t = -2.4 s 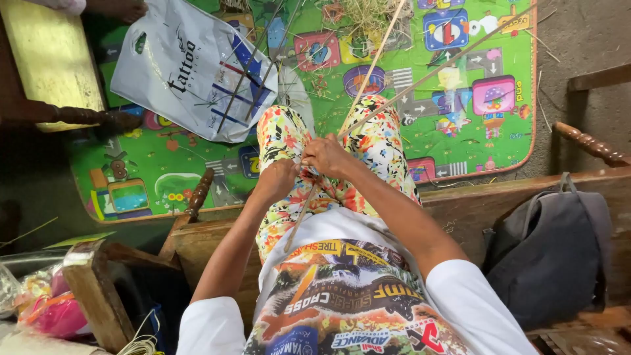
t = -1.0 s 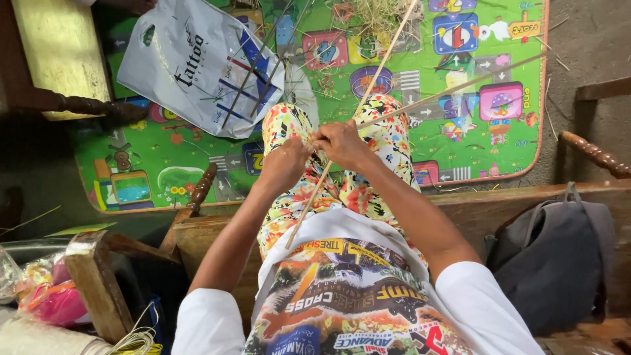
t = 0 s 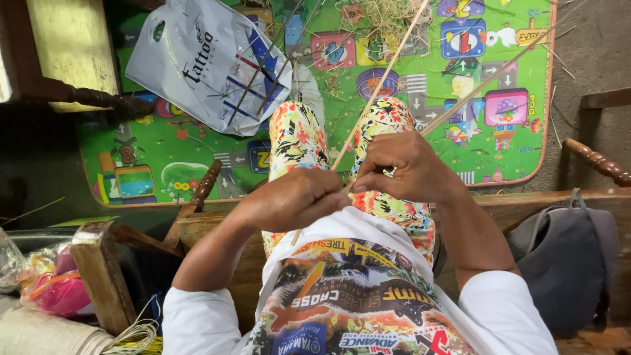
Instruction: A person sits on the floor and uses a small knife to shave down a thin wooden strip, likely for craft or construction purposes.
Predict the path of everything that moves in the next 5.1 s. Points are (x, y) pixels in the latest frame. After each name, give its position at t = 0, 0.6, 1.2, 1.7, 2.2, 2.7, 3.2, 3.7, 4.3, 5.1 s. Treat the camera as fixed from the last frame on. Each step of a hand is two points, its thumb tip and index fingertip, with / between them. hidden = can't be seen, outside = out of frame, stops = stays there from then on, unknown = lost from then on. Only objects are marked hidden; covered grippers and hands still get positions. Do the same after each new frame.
thin wooden strip (trimmed end): (459, 105) (452, 120) (461, 111) (455, 113) (483, 111) (525, 130) (480, 117) (493, 121) (486, 142) (456, 142)
left hand: (346, 197)/(333, 205) (394, 238)/(378, 246) (448, 254)/(472, 222) (463, 219)/(468, 203) (427, 211)/(388, 183) (394, 184)/(371, 169) (388, 164)/(400, 160) (385, 179)/(403, 141) (344, 150)/(338, 154) (359, 135)/(354, 141)
right hand: (348, 187)/(359, 185) (403, 223)/(404, 220) (467, 213)/(468, 195) (462, 200)/(468, 189) (415, 170)/(398, 169) (392, 161)/(387, 157) (400, 180)/(407, 183) (388, 176)/(388, 171) (354, 149)/(351, 147) (365, 131)/(357, 134)

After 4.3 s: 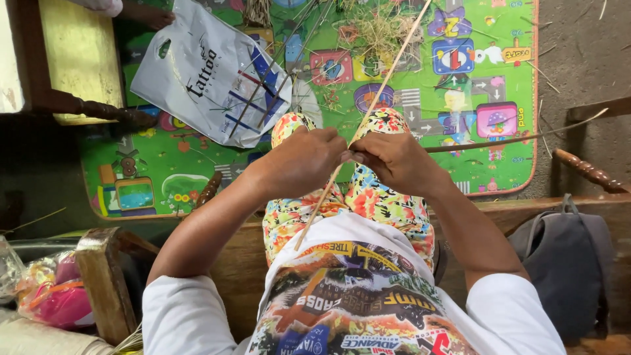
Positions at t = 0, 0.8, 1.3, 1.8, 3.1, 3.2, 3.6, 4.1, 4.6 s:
thin wooden strip (trimmed end): (478, 145) (450, 144) (429, 116) (425, 106) (291, 182) (271, 185) (300, 159) (337, 147) (325, 157)
small knife with dark handle: hidden hidden hidden hidden hidden hidden hidden (438, 277) (440, 261)
left hand: (345, 155)/(339, 160) (359, 139)/(355, 145) (395, 153)/(411, 128) (416, 176)/(433, 176) (446, 195)/(472, 183) (426, 175)/(445, 173) (411, 144)/(427, 139) (425, 130)/(434, 124) (421, 132)/(430, 132)
right hand: (354, 154)/(351, 152) (365, 136)/(358, 139) (378, 155)/(380, 160) (398, 231)/(395, 222) (527, 185)/(543, 190) (487, 165)/(504, 176) (419, 148)/(436, 146) (450, 264)/(471, 267) (433, 269)/(445, 262)

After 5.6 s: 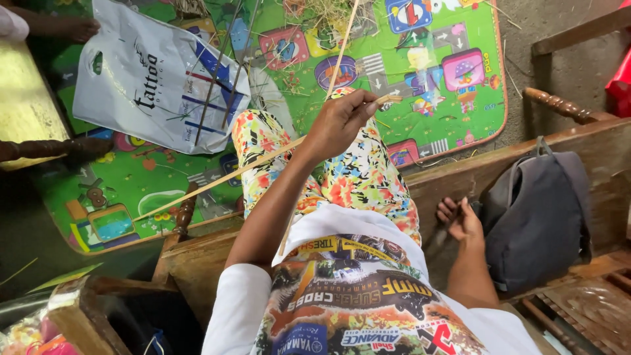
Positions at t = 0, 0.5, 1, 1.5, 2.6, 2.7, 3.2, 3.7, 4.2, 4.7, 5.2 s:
thin wooden strip (trimmed end): (268, 157) (256, 158) (259, 159) (262, 162) (263, 164) (263, 165) (263, 166) (262, 163) (263, 164) stops
small knife with dark handle: (449, 225) (424, 106) (400, 159) (410, 157) (425, 159) (425, 159) (427, 160) (423, 162) (429, 164) (426, 169) (443, 161)
left hand: (374, 107)/(381, 107) (366, 95)/(377, 89) (365, 100)/(380, 99) (390, 125)/(390, 91) (389, 121)/(385, 106) (390, 122)/(386, 107) (389, 126)/(385, 114) (389, 122)/(385, 106) (388, 119)/(386, 112) (394, 127)/(388, 112) (395, 126)/(386, 120)
right hand: (465, 195)/(458, 203) (430, 98)/(432, 80) (399, 116)/(401, 82) (397, 115)/(393, 93) (404, 115)/(392, 104) (403, 116)/(392, 104) (402, 119)/(391, 111) (400, 117)/(390, 100) (400, 116)/(389, 107) (400, 121)/(392, 102) (403, 119)/(392, 110)

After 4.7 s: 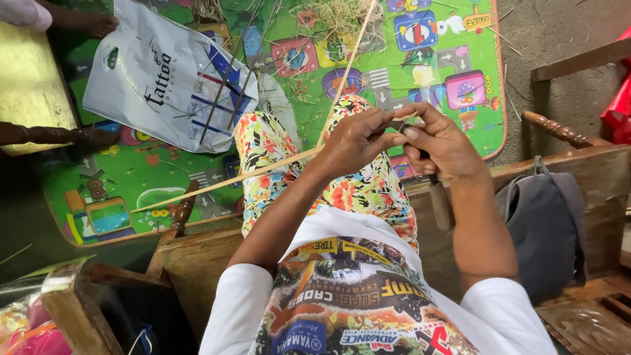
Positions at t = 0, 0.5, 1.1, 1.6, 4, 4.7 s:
thin wooden strip (trimmed end): (268, 167) (270, 167) (268, 162) (266, 155) (388, 123) (366, 76)
small knife with dark handle: (432, 177) (448, 171) (425, 158) (419, 168) hidden hidden
left hand: (404, 135)/(398, 121) (403, 135)/(395, 129) (402, 119)/(395, 118) (407, 130)/(403, 100) (411, 244)/(426, 207) (292, 220)/(290, 213)
right hand: (408, 132)/(401, 113) (411, 129)/(400, 120) (440, 103)/(436, 84) (414, 118)/(408, 100) (398, 174)/(393, 158) (342, 135)/(347, 131)

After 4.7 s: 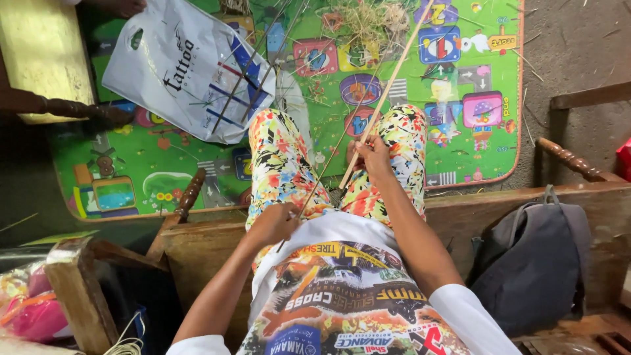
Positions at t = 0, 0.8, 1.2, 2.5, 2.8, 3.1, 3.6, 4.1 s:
thin wooden strip (trimmed end): (388, 87) (374, 88) (383, 91) stops
thin wooden strip: (353, 115) (382, 90) (387, 91) stops
left hand: (299, 222)/(297, 215) (360, 157)/(355, 152) (367, 156)/(364, 152) (359, 168)/(353, 169) stops
right hand: (357, 143)/(362, 139) (358, 141)/(354, 135) (360, 141)/(352, 137) (368, 129)/(362, 125) (370, 128)/(365, 123) (370, 128)/(364, 122) (373, 127)/(366, 122) (375, 127)/(365, 121)

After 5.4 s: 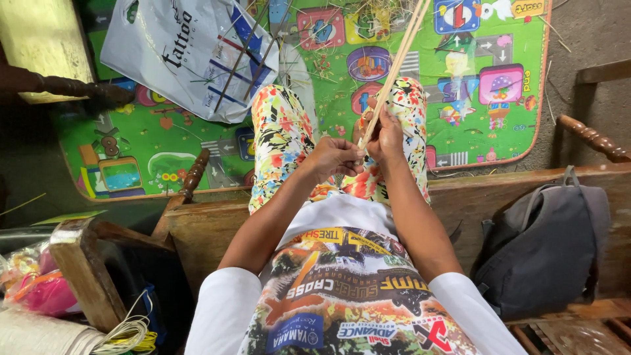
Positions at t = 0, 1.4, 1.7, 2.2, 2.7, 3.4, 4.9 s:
thin wooden strip (trimmed end): (394, 65) (377, 81) (383, 84) (428, 110) (419, 97) (369, 108) (275, 155)
thin wooden strip: (399, 65) (381, 81) (386, 84) (430, 111) (421, 98) (371, 111) (274, 158)
left hand: (365, 153)/(359, 152) (385, 67)/(391, 77) (365, 95)/(371, 109) (328, 142)/(334, 153) (316, 116)/(312, 112) (430, 80)/(430, 94) (422, 112)/(421, 110)
right hand: (384, 104)/(372, 99) (342, 136)/(339, 147) (426, 95)/(416, 83) (495, 93)/(492, 69) (428, 96)/(420, 92) (347, 119)/(338, 120) (390, 116)/(388, 110)

